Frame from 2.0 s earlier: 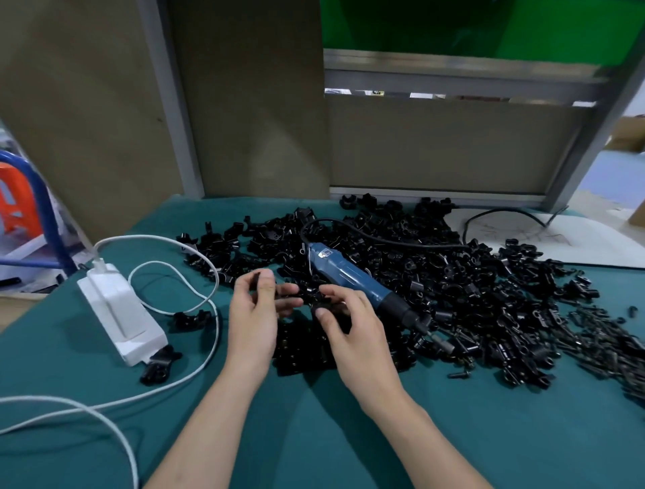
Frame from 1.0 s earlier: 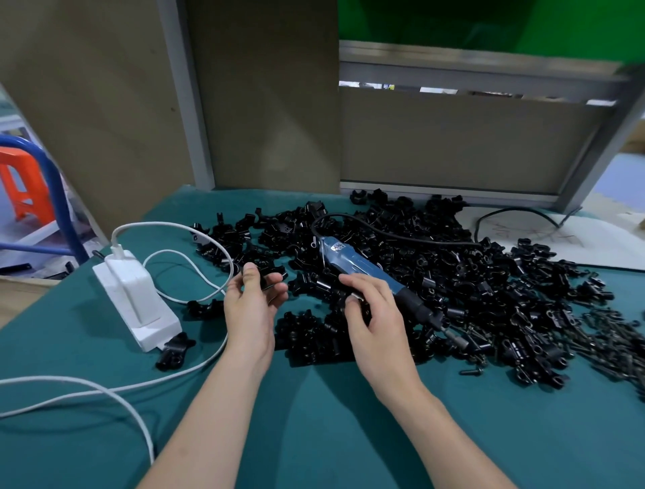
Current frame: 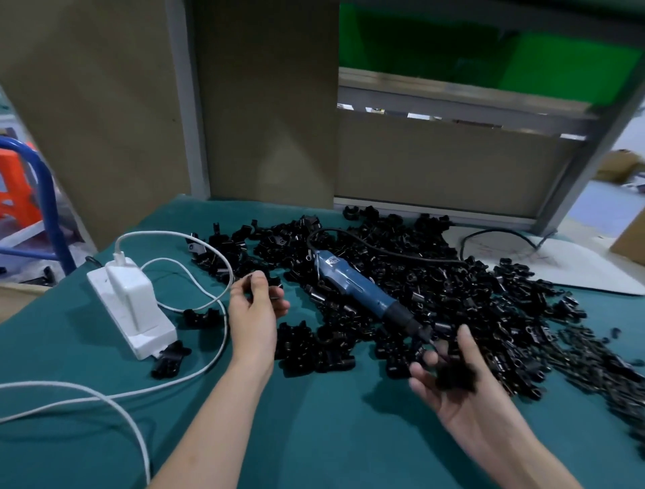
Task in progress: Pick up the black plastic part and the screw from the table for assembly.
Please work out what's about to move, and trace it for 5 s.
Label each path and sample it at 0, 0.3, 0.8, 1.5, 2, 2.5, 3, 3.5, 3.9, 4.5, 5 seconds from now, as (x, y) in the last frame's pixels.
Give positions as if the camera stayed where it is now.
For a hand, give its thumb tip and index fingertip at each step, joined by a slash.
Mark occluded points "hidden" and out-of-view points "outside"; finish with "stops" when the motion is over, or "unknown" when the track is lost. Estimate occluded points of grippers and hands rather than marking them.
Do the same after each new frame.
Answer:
black plastic clamp half: (251, 294) (293, 301) (389, 317) (385, 339) (372, 340) (429, 352) (437, 360) (444, 355) (448, 357) (588, 361) outside
black plastic clamp half: (455, 375) (438, 367) (441, 333) (444, 340) (427, 369) (441, 359) (451, 362) (453, 356) (459, 357) (598, 363) outside
left hand: (254, 271)/(261, 274) (254, 272)/(269, 273) (404, 316)/(397, 283) (409, 328)/(416, 327) (398, 341)/(398, 329) (434, 365)/(442, 321) (441, 377)/(448, 330) (451, 371)/(449, 347) (451, 371)/(446, 346) (501, 378)/(506, 364) (583, 384)/(585, 363)
right hand: (461, 325)/(426, 343) (441, 327)/(415, 341) (445, 333)/(431, 309) (455, 343)/(445, 330) (436, 381)/(419, 348) (454, 356)/(431, 335) (462, 351)/(445, 328) (469, 349)/(451, 324) (473, 350)/(451, 325) (613, 360)/(587, 337) outside

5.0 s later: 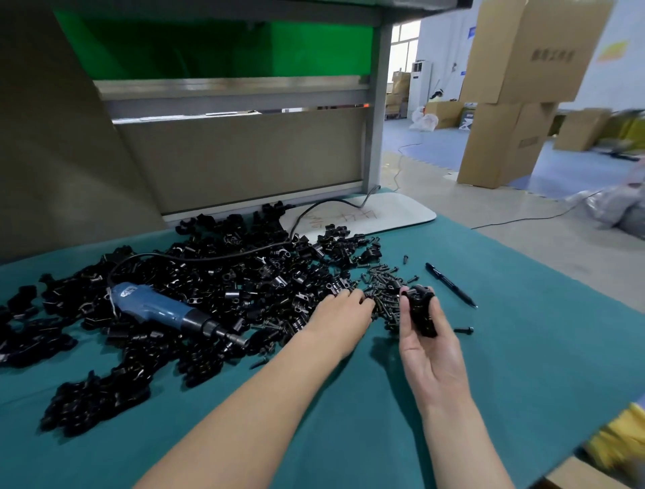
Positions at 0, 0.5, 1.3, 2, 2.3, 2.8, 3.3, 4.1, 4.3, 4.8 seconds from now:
black plastic clamp half: (416, 311) (409, 308) (302, 347) (266, 372) (268, 372) (267, 373) (265, 377) stops
black plastic clamp half: (422, 310) (414, 308) (308, 345) (278, 367) (280, 367) (278, 368) (276, 371) stops
left hand: (365, 314)/(368, 296) (363, 309)/(366, 299) (266, 374)/(271, 371) (243, 363)/(247, 358) (244, 363)/(253, 362) (247, 363)/(254, 366) (242, 360)/(251, 365) (251, 364)/(249, 366) (253, 368)/(250, 369) (253, 364)/(248, 361)
right hand: (426, 296)/(416, 287) (415, 297)/(407, 289) (309, 337)/(301, 319) (267, 366)/(260, 343) (267, 368)/(261, 343) (268, 371)/(259, 347) (267, 373)/(259, 349) (267, 378)/(256, 353) (264, 378)/(258, 350) (262, 375)/(259, 347)

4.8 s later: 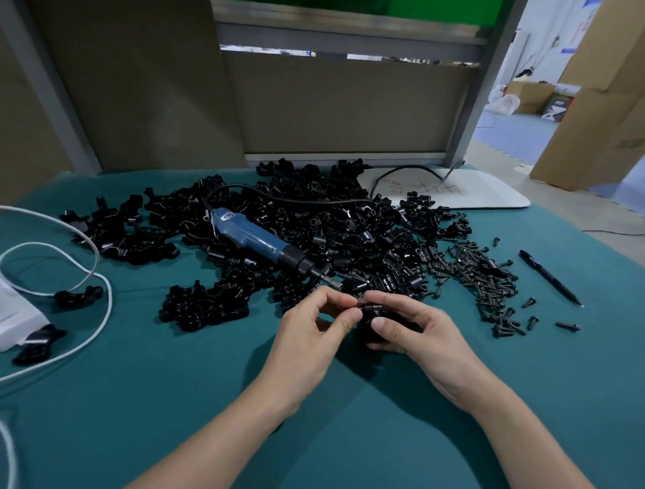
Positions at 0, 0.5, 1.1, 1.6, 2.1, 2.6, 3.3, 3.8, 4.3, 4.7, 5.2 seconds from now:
left hand: (360, 307)/(358, 303) (354, 303)/(359, 317) (357, 310)/(358, 305) (356, 300)/(350, 323) (358, 312)/(358, 309) (354, 308)/(358, 306) (355, 305)/(358, 304) (354, 307)/(356, 312) (353, 300)/(355, 296) (356, 313)/(359, 312) (363, 310)/(363, 301)

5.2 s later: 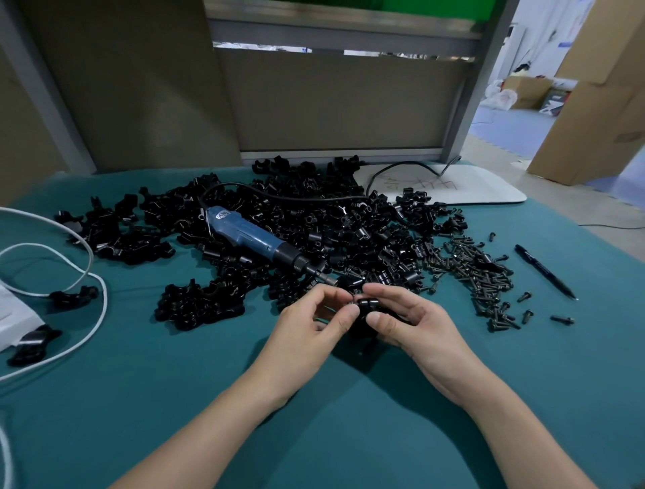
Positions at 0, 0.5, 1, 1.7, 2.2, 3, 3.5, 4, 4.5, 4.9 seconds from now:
black plastic clamp half: (365, 316) (362, 305) (357, 307) (355, 314) (353, 317) (356, 318) (356, 318) (392, 288) (387, 297) (378, 304)
black plastic clamp half: (374, 310) (370, 301) (366, 302) (366, 308) (366, 312) (368, 314) (368, 315) (398, 286) (393, 297) (385, 303)
dark metal screw: (352, 299) (351, 297) (347, 295) hidden hidden (347, 302) (347, 304) (390, 268) (385, 276) (372, 282)
dark metal screw: hidden hidden hidden hidden hidden hidden hidden (368, 350) (365, 322) (362, 301)
left hand: (358, 306)/(357, 297) (365, 309)/(359, 294) (356, 307)/(360, 286) (344, 298)/(350, 294) (344, 295)/(346, 307) (341, 296)/(345, 320) (344, 303)/(346, 318) (363, 320)/(353, 326) (365, 323)/(370, 322) (357, 305)/(362, 296)
right hand: (367, 315)/(362, 285) (372, 301)/(363, 278) (361, 297)/(348, 284) (358, 299)/(347, 288) (355, 311)/(344, 293) (355, 317)/(347, 298) (355, 323)/(348, 306) (403, 283)/(388, 271) (398, 286)/(380, 280) (388, 290)/(365, 289)

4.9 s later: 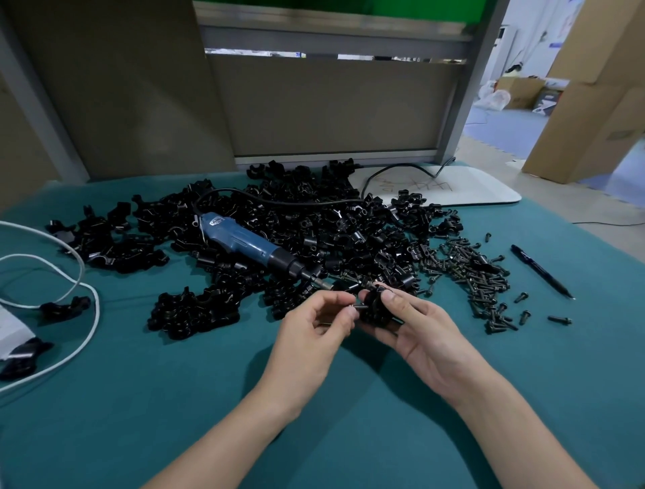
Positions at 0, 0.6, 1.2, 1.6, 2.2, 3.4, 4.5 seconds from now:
black plastic clamp half: (381, 308) (380, 307) (380, 311) (378, 314) (380, 321) (377, 316) (375, 317)
dark metal screw: (368, 286) (368, 288) (366, 290) (363, 293) (361, 300) stops
dark metal screw: (358, 307) (362, 315) (359, 325) hidden hidden hidden hidden
left hand: (353, 311)/(358, 301) (353, 315)/(359, 307) (359, 311)/(358, 315) (362, 326)/(359, 315) (360, 335)/(359, 329) (364, 337)/(362, 323) (363, 329)/(357, 323)
right hand: (384, 294)/(360, 294) (381, 296)/(361, 292) (379, 299)/(361, 292) (376, 301)/(359, 291) stops

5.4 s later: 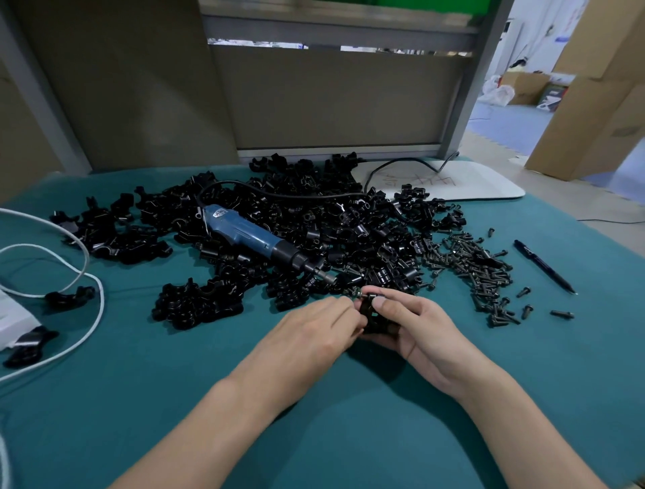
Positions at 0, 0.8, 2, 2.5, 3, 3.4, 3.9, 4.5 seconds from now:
black plastic clamp half: (371, 315) (394, 293) (558, 289) (542, 282) (428, 290) (378, 304) (375, 309) (374, 310)
black plastic clamp half: (378, 315) (403, 293) (565, 289) (550, 283) (436, 291) (385, 304) (382, 309) (382, 310)
dark metal screw: (360, 294) (390, 270) (574, 266) (556, 258) (427, 266) hidden hidden hidden
dark metal screw: hidden (354, 302) hidden (443, 319) (443, 319) hidden hidden hidden
dark metal screw: hidden hidden hidden (462, 285) (402, 299) (365, 309) hidden hidden
left hand: (355, 327)/(352, 326) (347, 308)/(348, 299) (449, 286)/(434, 273) (454, 285)/(464, 281) (390, 304)/(401, 293) (358, 312)/(365, 305) (365, 313)/(366, 316) (365, 314)/(364, 322)
right hand: (373, 301)/(356, 290) (407, 276)/(387, 271) (577, 272)/(570, 267) (565, 265)/(539, 258) (442, 277)/(421, 266) (384, 290)/(369, 278) (377, 295)/(363, 282) (377, 295)/(364, 283)

